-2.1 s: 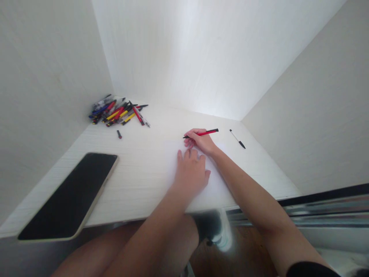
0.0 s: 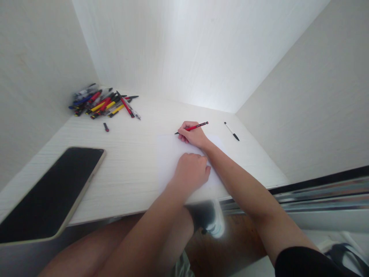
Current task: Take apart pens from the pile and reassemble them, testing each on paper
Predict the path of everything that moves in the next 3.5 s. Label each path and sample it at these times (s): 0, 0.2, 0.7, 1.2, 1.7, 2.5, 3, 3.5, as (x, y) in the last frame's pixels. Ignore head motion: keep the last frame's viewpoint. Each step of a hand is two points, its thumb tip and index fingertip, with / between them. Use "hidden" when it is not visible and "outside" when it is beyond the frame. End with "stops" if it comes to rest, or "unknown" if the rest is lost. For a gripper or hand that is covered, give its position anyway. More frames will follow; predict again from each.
red mechanical pencil with black grip: (192, 128) (192, 128) (193, 128) (192, 128) (193, 128) (193, 128) (194, 127) (213, 114)
right hand: (179, 131)/(181, 134) (179, 131)/(181, 134) (179, 130)/(182, 134) (179, 131)/(182, 134) (179, 131)/(182, 135) (180, 131)/(182, 134) (181, 130)/(184, 133) (208, 102)/(205, 111)

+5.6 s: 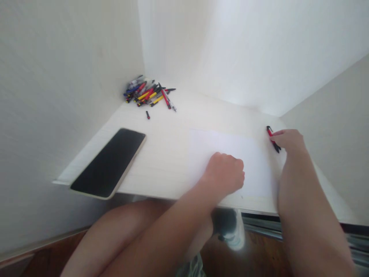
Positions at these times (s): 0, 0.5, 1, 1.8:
red mechanical pencil with black grip: hidden (287, 137) (291, 138) (298, 140)

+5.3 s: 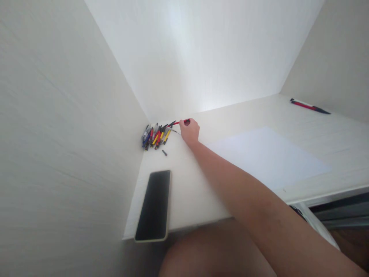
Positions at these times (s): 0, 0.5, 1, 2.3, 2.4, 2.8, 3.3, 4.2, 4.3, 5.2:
red mechanical pencil with black grip: (178, 123) (182, 116) (202, 120) (208, 135) (207, 140) (208, 141) (205, 146) (209, 141) (209, 143) (210, 144)
black pencil cap with clip: hidden hidden hidden hidden hidden hidden (223, 119) (215, 124) (216, 127) hidden
right hand: (181, 120)/(182, 124) (188, 113)/(186, 119) (203, 107)/(206, 116) (209, 123)/(213, 130) (207, 125)/(211, 132) (207, 116)/(209, 133) (216, 104)/(216, 123) (211, 119)/(210, 132) (210, 121)/(208, 135) (211, 125)/(206, 139)

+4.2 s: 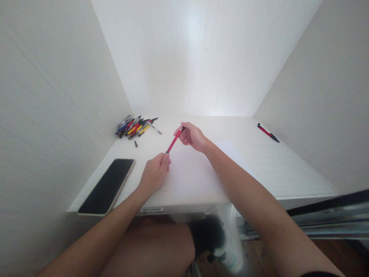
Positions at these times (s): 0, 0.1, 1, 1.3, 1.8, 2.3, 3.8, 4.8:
red mechanical pencil with black grip: (174, 142) (174, 143) (174, 144) (174, 144) (173, 142) (171, 140) (174, 139) (202, 137)
left hand: (168, 154)/(169, 166) (168, 155)/(167, 167) (168, 155)/(166, 167) (168, 155)/(165, 168) (168, 155)/(166, 168) (167, 154)/(165, 167) (170, 155)/(171, 164) (180, 172)/(181, 164)
right hand: (181, 123)/(177, 134) (180, 125)/(175, 136) (178, 128)/(171, 139) (178, 128)/(171, 138) (174, 127)/(166, 134) (164, 132)/(169, 122) (162, 143)/(162, 151) (191, 140)/(192, 142)

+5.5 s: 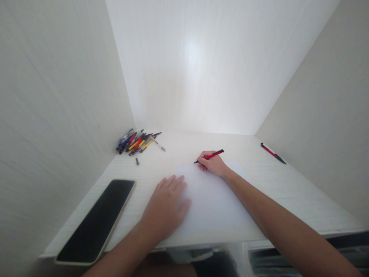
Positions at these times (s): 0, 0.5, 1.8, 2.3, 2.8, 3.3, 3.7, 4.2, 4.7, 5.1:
red mechanical pencil with black grip: (209, 157) (209, 157) (210, 157) (210, 156) (210, 156) (211, 155) (228, 145) (233, 144) (221, 145) (192, 174)
left hand: (186, 199)/(187, 186) (186, 199)/(187, 186) (186, 199)/(186, 186) (187, 199)/(186, 186) (186, 198)/(186, 186) (186, 198)/(186, 186) (186, 199)/(186, 186) (186, 198)/(185, 185) (187, 198)/(187, 185) (181, 182)/(174, 181)
right hand: (199, 161)/(201, 164) (199, 161)/(200, 165) (199, 160)/(200, 164) (200, 160)/(200, 164) (200, 160)/(201, 164) (201, 159)/(202, 163) (222, 135)/(217, 140) (249, 130)/(235, 148) (220, 140)/(217, 150) (188, 178)/(196, 179)

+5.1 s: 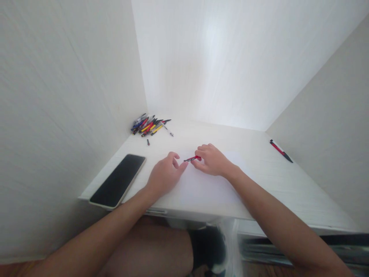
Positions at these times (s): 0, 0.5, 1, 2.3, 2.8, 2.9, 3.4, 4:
red mechanical pencil with black grip: (195, 158) (195, 162) (194, 162) (206, 150) (224, 141) (226, 141) (193, 142) (190, 145)
left hand: (185, 162)/(179, 162) (186, 166)/(182, 173) (186, 163)/(181, 173) (182, 160)/(180, 166) (178, 157)/(179, 155) (177, 156)/(178, 153) (186, 162)/(182, 161) (184, 156)/(179, 162)
right hand: (192, 161)/(199, 163) (187, 167)/(200, 168) (186, 164)/(201, 170) (197, 150)/(208, 155) (227, 130)/(217, 138) (229, 126)/(218, 140) (190, 125)/(187, 141) (191, 127)/(192, 144)

